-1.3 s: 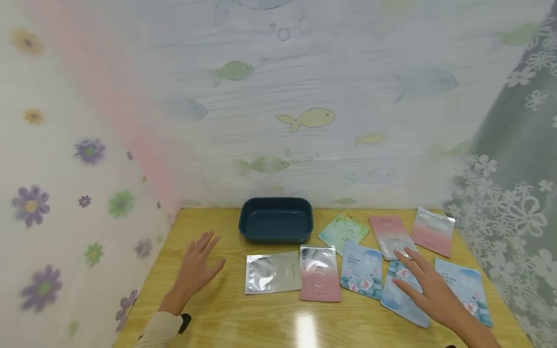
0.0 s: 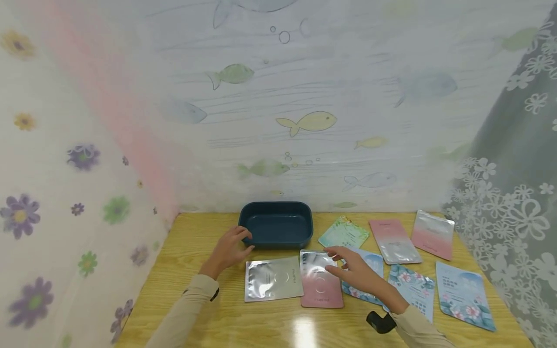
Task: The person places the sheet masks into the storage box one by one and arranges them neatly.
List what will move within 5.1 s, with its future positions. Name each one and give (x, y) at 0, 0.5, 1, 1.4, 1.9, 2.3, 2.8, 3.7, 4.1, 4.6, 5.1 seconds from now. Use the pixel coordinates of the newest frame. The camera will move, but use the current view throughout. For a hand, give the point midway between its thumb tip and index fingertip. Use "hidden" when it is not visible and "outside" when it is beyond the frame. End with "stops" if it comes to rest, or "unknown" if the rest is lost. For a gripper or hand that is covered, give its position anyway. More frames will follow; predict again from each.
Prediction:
silver and beige sheet mask packet: (273, 278) (273, 278) (274, 278) (274, 279) (273, 281) (280, 278) (294, 260) (291, 234) (286, 228) (277, 228) (277, 229)
right hand: (321, 257) (304, 258) (295, 258) (293, 259) (292, 265) (300, 260) (313, 244) (310, 221) (306, 215) (296, 214) (295, 215)

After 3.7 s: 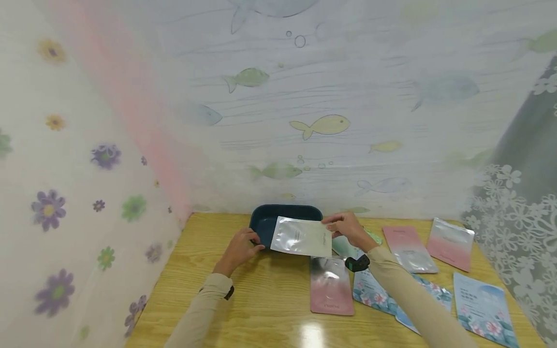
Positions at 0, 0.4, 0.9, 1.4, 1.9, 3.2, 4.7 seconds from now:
silver and beige sheet mask packet: (302, 237) (297, 230) (287, 229) (287, 231) stops
right hand: (322, 224) (318, 218) (307, 218) (306, 219) (304, 215) (333, 243) (339, 263)

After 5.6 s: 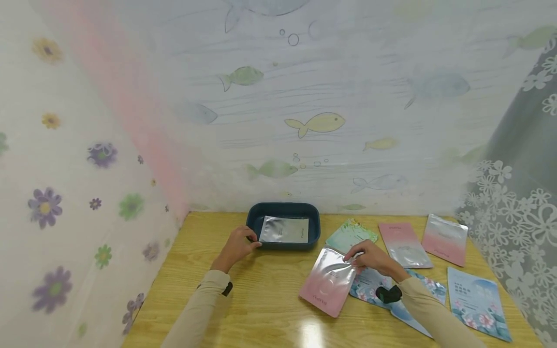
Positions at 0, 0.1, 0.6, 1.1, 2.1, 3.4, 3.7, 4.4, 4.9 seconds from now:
pink and silver sheet mask packet: (329, 282) (330, 281) (329, 267) (323, 252) (306, 225) (284, 225) (284, 225) stops
right hand: (347, 261) (347, 260) (350, 252) (347, 242) (329, 223) (299, 223) (298, 226) (305, 231) (306, 228)

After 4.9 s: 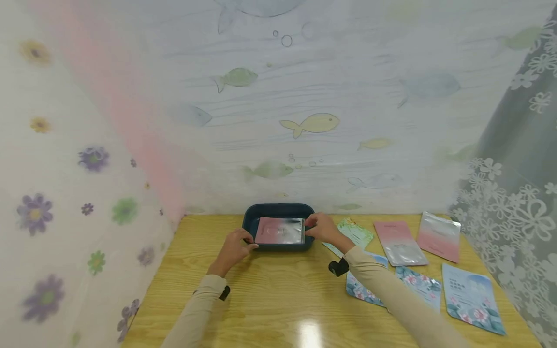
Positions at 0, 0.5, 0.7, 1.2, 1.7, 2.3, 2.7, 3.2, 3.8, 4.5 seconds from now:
right hand: (303, 229) (320, 228) (327, 231) (344, 238) (359, 246) (370, 253) (373, 260) (374, 263) (374, 265) (372, 268)

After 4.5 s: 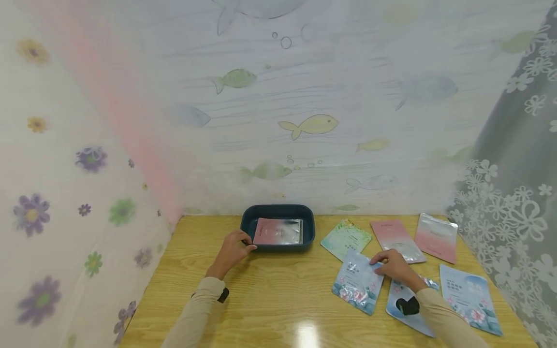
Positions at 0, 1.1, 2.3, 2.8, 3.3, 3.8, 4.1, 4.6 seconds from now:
blue floral sheet mask packet: (359, 282) (352, 281) (314, 232) (306, 224) (281, 214) (273, 227) (279, 226) (281, 230)
right hand: (370, 269) (365, 262) (332, 220) (313, 207) (288, 204) (287, 225) (293, 229) (301, 231)

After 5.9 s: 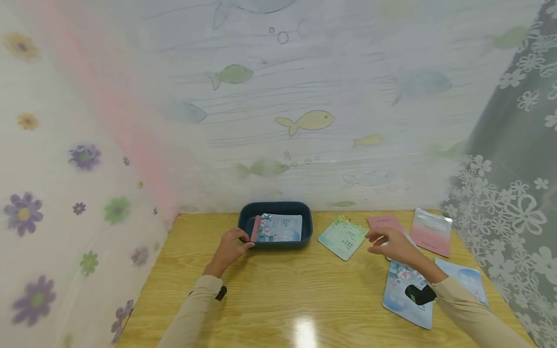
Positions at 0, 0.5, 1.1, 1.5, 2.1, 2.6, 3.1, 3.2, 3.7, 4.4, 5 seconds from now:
blue floral sheet mask packet: (408, 294) (408, 294) (408, 294) (408, 292) (402, 297) (397, 299) (387, 288) (382, 281) (360, 260) (336, 242) (316, 231)
right hand: (362, 243) (385, 252) (408, 268) (415, 279) (418, 287) (417, 289) (407, 280) (403, 274) (381, 254) (359, 241) (339, 231)

